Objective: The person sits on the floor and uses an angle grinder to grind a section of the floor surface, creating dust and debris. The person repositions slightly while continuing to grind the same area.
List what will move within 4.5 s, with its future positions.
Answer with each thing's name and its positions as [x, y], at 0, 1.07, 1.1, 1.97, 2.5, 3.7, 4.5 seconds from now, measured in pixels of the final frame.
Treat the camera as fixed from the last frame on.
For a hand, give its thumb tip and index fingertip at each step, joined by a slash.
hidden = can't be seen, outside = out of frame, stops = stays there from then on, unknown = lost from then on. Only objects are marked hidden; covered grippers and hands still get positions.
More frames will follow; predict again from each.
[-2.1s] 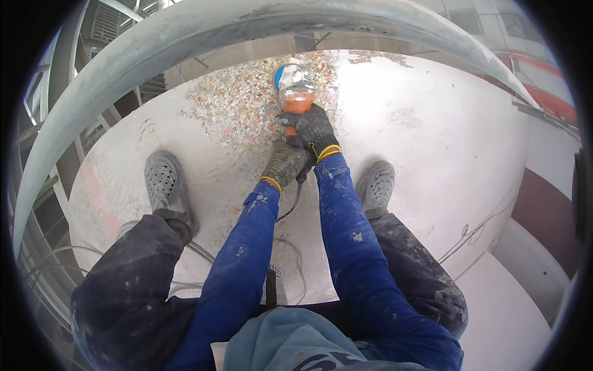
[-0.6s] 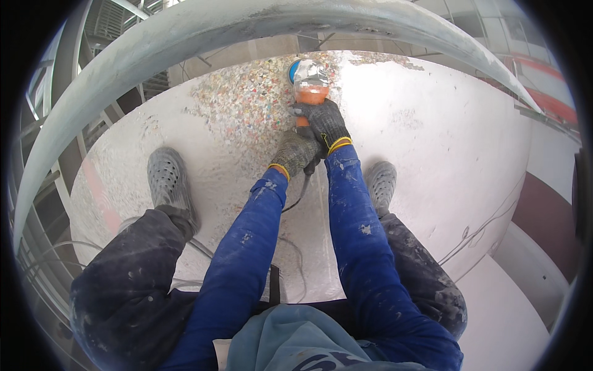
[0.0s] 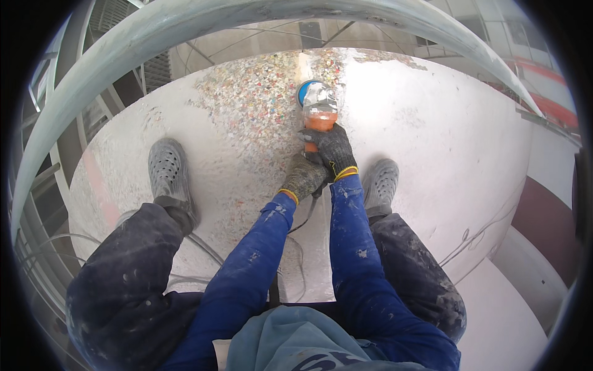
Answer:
orange angle grinder: [319, 117] [325, 115] [328, 115] [319, 101] [322, 96] [318, 85] [316, 84]
left hand: [327, 164]/[320, 167] [330, 167]/[325, 165] [331, 166]/[326, 165] [329, 154]/[324, 154] [329, 150]/[326, 151] [325, 137]/[322, 140] [323, 134]/[319, 136]
right hand: [300, 139]/[308, 127] [302, 137]/[314, 127] [302, 138]/[315, 126] [300, 118]/[314, 116] [299, 131]/[308, 112] [294, 103]/[309, 98] [293, 101]/[308, 99]

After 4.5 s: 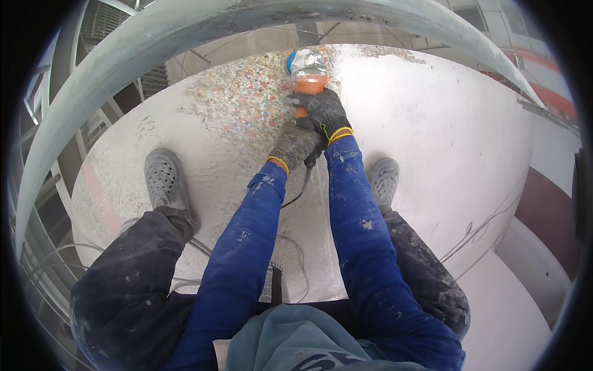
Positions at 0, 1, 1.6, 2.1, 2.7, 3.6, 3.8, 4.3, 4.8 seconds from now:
orange angle grinder: [309, 83] [310, 83] [314, 101] [311, 102] [305, 80] [315, 120] [311, 111] [304, 83] [300, 98]
left hand: [319, 133]/[315, 136] [322, 137]/[319, 142] [327, 154]/[320, 156] [324, 154]/[319, 155] [320, 131]/[317, 138] [330, 168]/[324, 168] [327, 161]/[321, 162] [320, 135]/[316, 138] [318, 148]/[314, 151]
right hand: [287, 101]/[302, 99] [287, 105]/[303, 97] [294, 121]/[307, 115] [292, 125]/[307, 114] [282, 105]/[299, 94] [297, 139]/[310, 132] [292, 138]/[306, 125] [284, 105]/[303, 100] [283, 126]/[297, 112]

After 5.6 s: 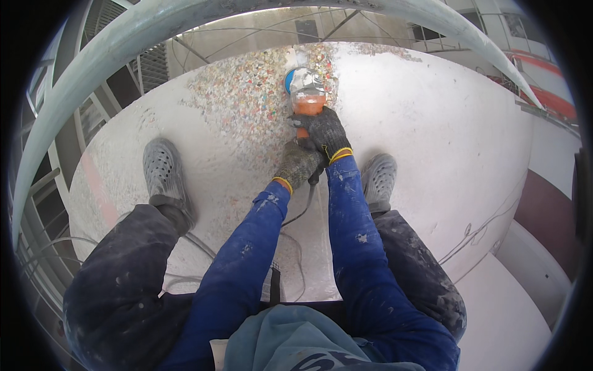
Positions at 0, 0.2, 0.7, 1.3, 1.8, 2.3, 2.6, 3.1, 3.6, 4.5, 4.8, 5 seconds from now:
orange angle grinder: [308, 101] [304, 88] [303, 83] [302, 86] [317, 124] [302, 83] [306, 84] [317, 144] [311, 123] [315, 157] [325, 156] [323, 185]
left hand: [322, 152]/[317, 154] [320, 139]/[316, 144] [322, 133]/[319, 138] [321, 138]/[318, 142] [333, 174]/[328, 175] [320, 136]/[314, 143] [323, 138]/[319, 142] [330, 197]/[325, 197] [324, 175]/[317, 174] [330, 207]/[322, 197] [336, 209]/[330, 202] [333, 228]/[327, 221]
right hand: [289, 123]/[305, 116] [286, 111]/[303, 106] [286, 110]/[302, 100] [285, 111]/[301, 103] [299, 145]/[313, 139] [285, 104]/[300, 102] [290, 102]/[302, 101] [302, 161]/[313, 154] [295, 141]/[306, 132] [300, 173]/[313, 162] [311, 172]/[321, 164] [307, 200]/[317, 190]

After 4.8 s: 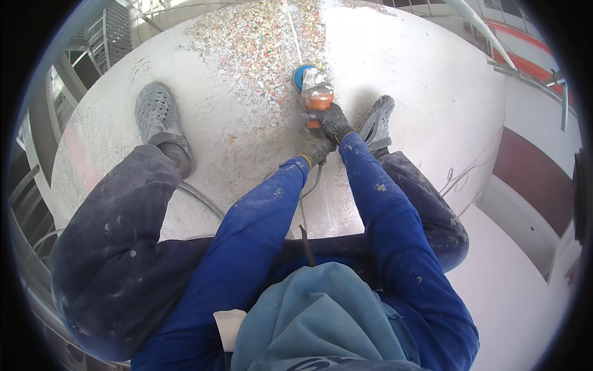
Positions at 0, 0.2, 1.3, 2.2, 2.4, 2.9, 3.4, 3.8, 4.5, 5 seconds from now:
orange angle grinder: [318, 98] [318, 126] [320, 123] [313, 99] [317, 90] [354, 97] [454, 119] [477, 95] outside [443, 68]
left hand: [334, 148]/[326, 143] [332, 168]/[325, 163] [335, 167]/[327, 160] [331, 153]/[325, 152] [330, 145]/[323, 145] [360, 147]/[347, 137] [425, 159]/[422, 119] [410, 173]/[400, 143] [251, 36]/[271, 18] [342, 82]/[362, 67]
right hand: [305, 114]/[313, 108] [304, 142]/[311, 134] [305, 146]/[311, 131] [300, 123]/[301, 106] [300, 115]/[302, 100] [338, 107]/[342, 99] [461, 115]/[463, 108] [483, 85]/[450, 53] outside/[381, 9] [439, 131]/[433, 105]

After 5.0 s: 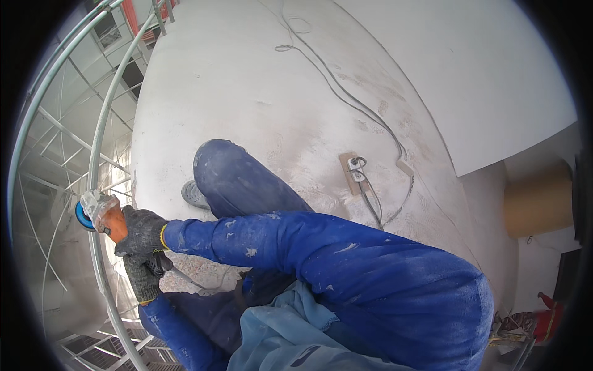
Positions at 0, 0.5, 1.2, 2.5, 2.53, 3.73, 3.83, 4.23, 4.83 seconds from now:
orange angle grinder: [115, 224] [102, 231] [109, 214] [126, 197] [126, 192] [192, 113] [191, 113] [195, 110] [208, 100]
power outlet on wooden board: [355, 172] [355, 172] [355, 172] [355, 172] [355, 172] [347, 169] [346, 169] [354, 172] [404, 252]
left hand: [146, 253]/[139, 243] [134, 237]/[131, 233] [231, 173]/[231, 166] [290, 160]/[291, 151] [282, 160]/[284, 151] [204, 142]/[208, 130] [203, 141]/[207, 129] [208, 136]/[211, 124] [221, 126]/[228, 116]
right hand: [120, 254]/[130, 220] [125, 266]/[125, 253] [109, 252]/[108, 233] [137, 234]/[141, 215] [140, 228]/[145, 207] [364, 211]/[377, 208] [362, 214]/[373, 210] [374, 213]/[377, 213] [397, 293]/[398, 294]

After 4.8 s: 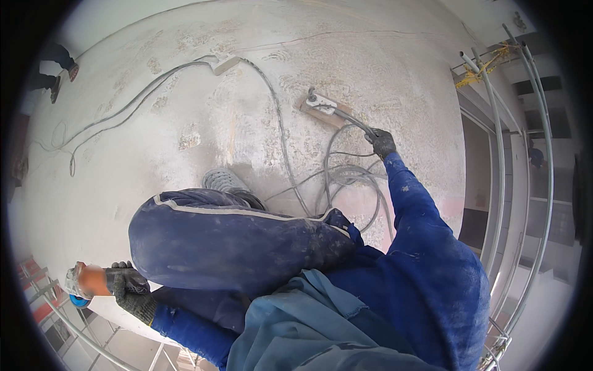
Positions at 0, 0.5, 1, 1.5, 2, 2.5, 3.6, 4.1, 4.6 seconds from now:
orange angle grinder: [96, 281] [96, 284] [97, 279] [98, 281] [102, 282] [96, 280] [133, 209] [177, 183] [173, 179]
power outlet on wooden board: [323, 108] [375, 142] [374, 140] [374, 140] [374, 140] [374, 140] hidden hidden hidden
long grey extension cable: [285, 158] [285, 158] [285, 158] [294, 149] [319, 134] [325, 205] hidden [297, 109] [297, 109]
left hand: [117, 277]/[113, 263] [117, 278]/[113, 266] [118, 276]/[115, 263] [122, 281]/[117, 268] [127, 290]/[120, 273] [127, 287]/[122, 269] [174, 220]/[160, 217] [201, 191]/[187, 196] [189, 193]/[177, 194]
right hand: [364, 135]/[367, 133] [380, 188]/[388, 192] [307, 168]/[312, 154] [296, 166]/[302, 148] [313, 147]/[321, 132] [316, 222]/[315, 222] [99, 175]/[98, 149] [229, 70]/[235, 63] [255, 73]/[262, 66]

